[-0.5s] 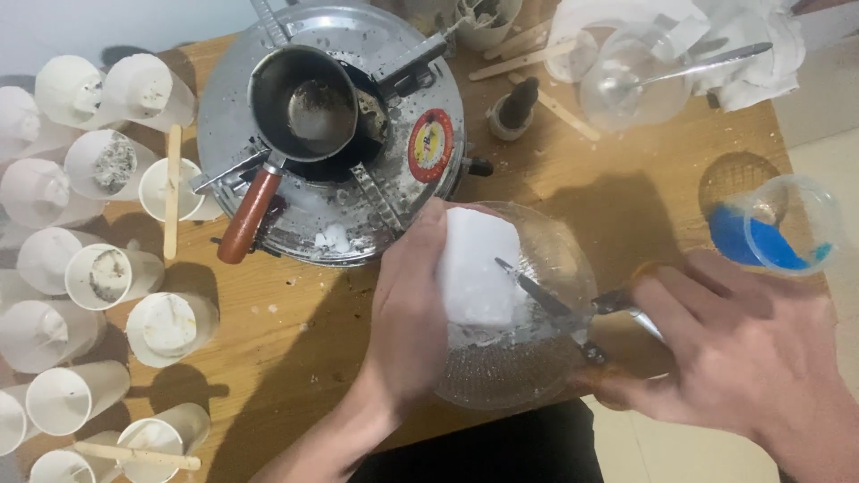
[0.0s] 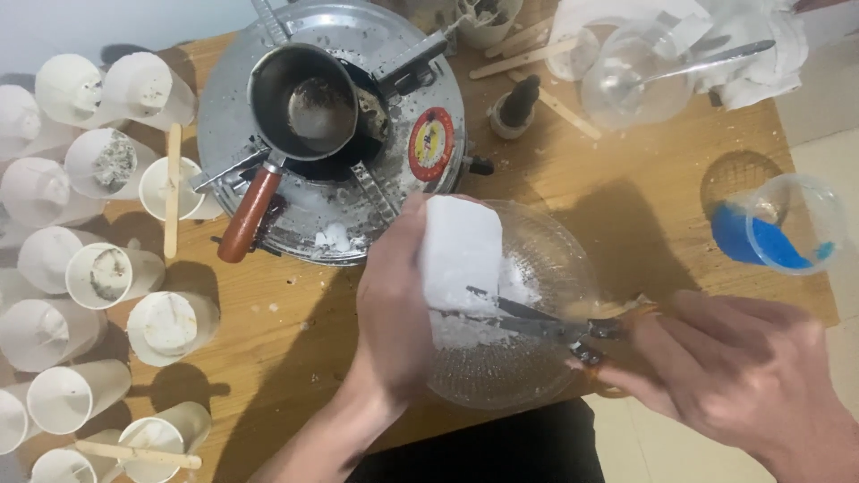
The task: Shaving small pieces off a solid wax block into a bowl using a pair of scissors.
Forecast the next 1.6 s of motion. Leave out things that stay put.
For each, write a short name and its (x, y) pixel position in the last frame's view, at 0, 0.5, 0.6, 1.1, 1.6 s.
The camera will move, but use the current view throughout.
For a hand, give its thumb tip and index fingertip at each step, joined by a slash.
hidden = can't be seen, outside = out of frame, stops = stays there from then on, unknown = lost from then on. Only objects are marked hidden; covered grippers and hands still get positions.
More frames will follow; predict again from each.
scissors with orange handles: (577, 334) (595, 331) (588, 324) stops
left hand: (405, 197)/(494, 221) (416, 202)/(489, 246) (415, 213)/(444, 210) (409, 212)/(491, 236) (407, 212)/(486, 230)
right hand: (588, 364)/(666, 354) (581, 351)/(659, 327) (575, 355)/(635, 316) (569, 375)/(642, 327) (573, 352)/(654, 325)

